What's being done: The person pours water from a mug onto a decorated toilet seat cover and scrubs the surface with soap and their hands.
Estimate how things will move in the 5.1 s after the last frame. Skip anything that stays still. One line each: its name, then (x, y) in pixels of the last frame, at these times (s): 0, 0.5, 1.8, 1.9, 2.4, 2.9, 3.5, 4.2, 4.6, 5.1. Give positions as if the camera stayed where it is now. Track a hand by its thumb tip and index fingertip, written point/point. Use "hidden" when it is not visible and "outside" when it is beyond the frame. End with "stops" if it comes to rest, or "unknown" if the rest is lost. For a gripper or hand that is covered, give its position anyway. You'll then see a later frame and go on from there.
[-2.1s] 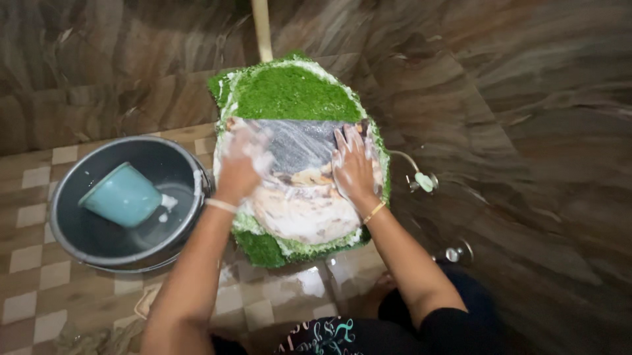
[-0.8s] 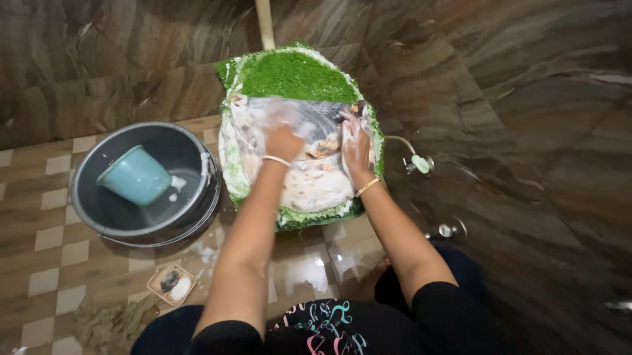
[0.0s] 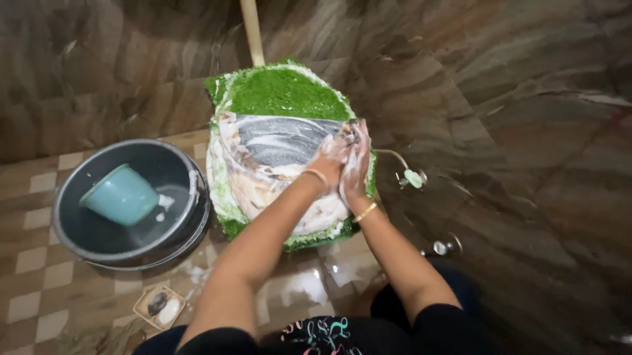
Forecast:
left hand: (342, 162)/(349, 132) (336, 150)/(353, 125) (264, 161)/(272, 132) (260, 140)/(256, 114) (258, 150)/(261, 122) (264, 185)/(278, 147) (271, 180)/(282, 152) (269, 169)/(265, 146) (294, 213)/(311, 185) (325, 205)/(329, 182)
right hand: (350, 141)/(354, 123) (349, 140)/(348, 122) (324, 147)/(338, 131) (326, 146)/(339, 131) (331, 143)/(341, 131) (335, 147)/(340, 133) (341, 146)/(339, 134) (341, 145)/(339, 134) (339, 150)/(333, 138) (350, 144)/(335, 134)

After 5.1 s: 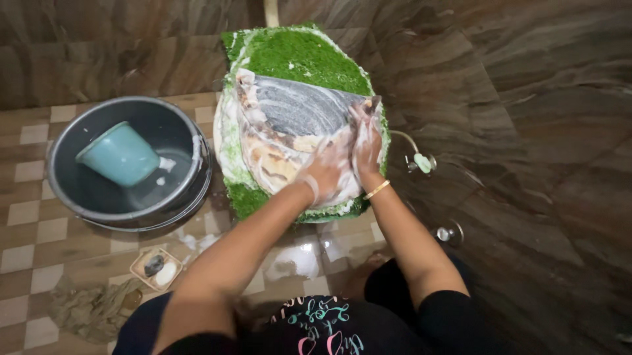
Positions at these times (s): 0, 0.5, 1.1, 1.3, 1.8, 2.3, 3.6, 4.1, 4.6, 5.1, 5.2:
oval brown and cream patterned mat: (304, 139) (304, 139) (308, 125) (304, 121) (298, 113) (298, 113) (301, 114) (324, 123) (304, 117) (306, 110) (309, 112)
left hand: (333, 178)/(339, 156) (336, 142)/(340, 109) (299, 51)/(305, 40) (297, 78)/(306, 37) (302, 123)/(280, 89) (303, 123)/(278, 85) (232, 107)/(199, 77) (275, 141)/(253, 123) (289, 131)/(278, 127) (328, 136)/(320, 128) (298, 117)/(286, 102)
right hand: (367, 116)/(352, 105) (367, 117)/(355, 105) (305, 186)/(292, 172) (307, 106)/(303, 78) (324, 137)/(324, 105) (310, 149)/(308, 129) (259, 171)/(245, 158) (372, 144)/(386, 129) (340, 132)/(355, 114) (391, 138)/(384, 127) (389, 138)/(384, 129)

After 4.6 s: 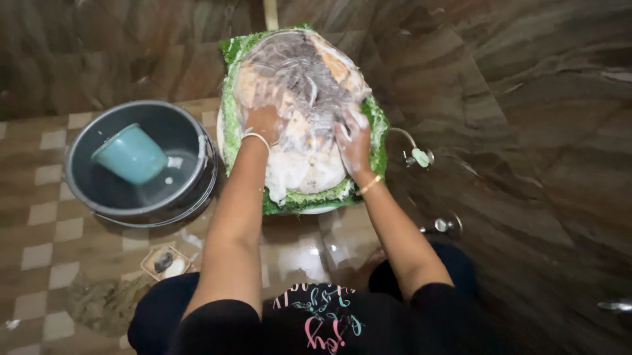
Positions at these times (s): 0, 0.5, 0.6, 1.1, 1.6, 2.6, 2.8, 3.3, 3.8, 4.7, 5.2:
oval brown and cream patterned mat: (301, 111) (303, 105) (306, 107) (306, 106) (310, 104) (289, 88) (290, 93) (288, 93) (289, 95) (291, 89) (289, 86)
left hand: (288, 126)/(277, 123) (325, 131)/(318, 123) (295, 112)/(284, 98) (350, 137)/(350, 115) (332, 185)/(320, 136) (306, 146)/(292, 126) (298, 135)/(291, 128) (277, 120)/(294, 135) (271, 123)/(284, 122) (251, 121)/(286, 120) (251, 121)/(285, 119)
right hand: (336, 125)/(350, 107) (387, 129)/(379, 119) (385, 129)/(380, 121) (398, 132)/(383, 119) (381, 128)/(385, 123) (318, 111)/(313, 97) (336, 86)/(342, 68) (321, 95)/(337, 75) (323, 93)/(332, 81) (317, 118)/(311, 107) (297, 131)/(291, 114)

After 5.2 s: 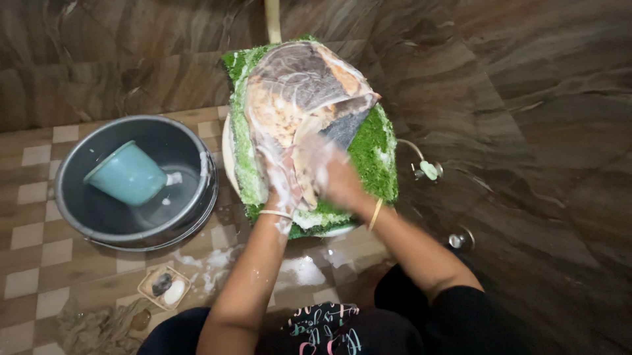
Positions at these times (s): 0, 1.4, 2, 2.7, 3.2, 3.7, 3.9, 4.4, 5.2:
oval brown and cream patterned mat: (305, 112) (295, 116) (325, 132) (316, 125) (322, 123) stops
left hand: (264, 147)/(297, 142) (266, 151)/(287, 145) (366, 191)/(362, 167) (348, 173)/(351, 149) (316, 168)/(323, 134) (305, 114)/(310, 91) (333, 158)/(342, 134) (294, 136)/(300, 105) (318, 193)/(322, 168)
right hand: (314, 160)/(307, 140) (321, 111)/(326, 91) (402, 164)/(402, 146) (354, 182)/(366, 154) (347, 181)/(359, 149) (351, 182)/(353, 154) (358, 178)/(368, 151) (350, 179)/(360, 150) (362, 181)/(364, 159)

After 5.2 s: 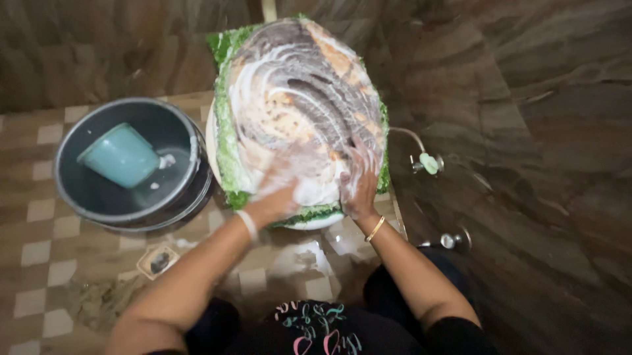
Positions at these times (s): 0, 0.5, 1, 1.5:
left hand: (305, 182)/(310, 156) (282, 166)/(283, 134) (289, 143)/(281, 116) (263, 181)/(252, 156)
right hand: (343, 171)/(348, 147) (340, 172)/(342, 152) (339, 163)/(339, 147) (340, 158)/(335, 139)

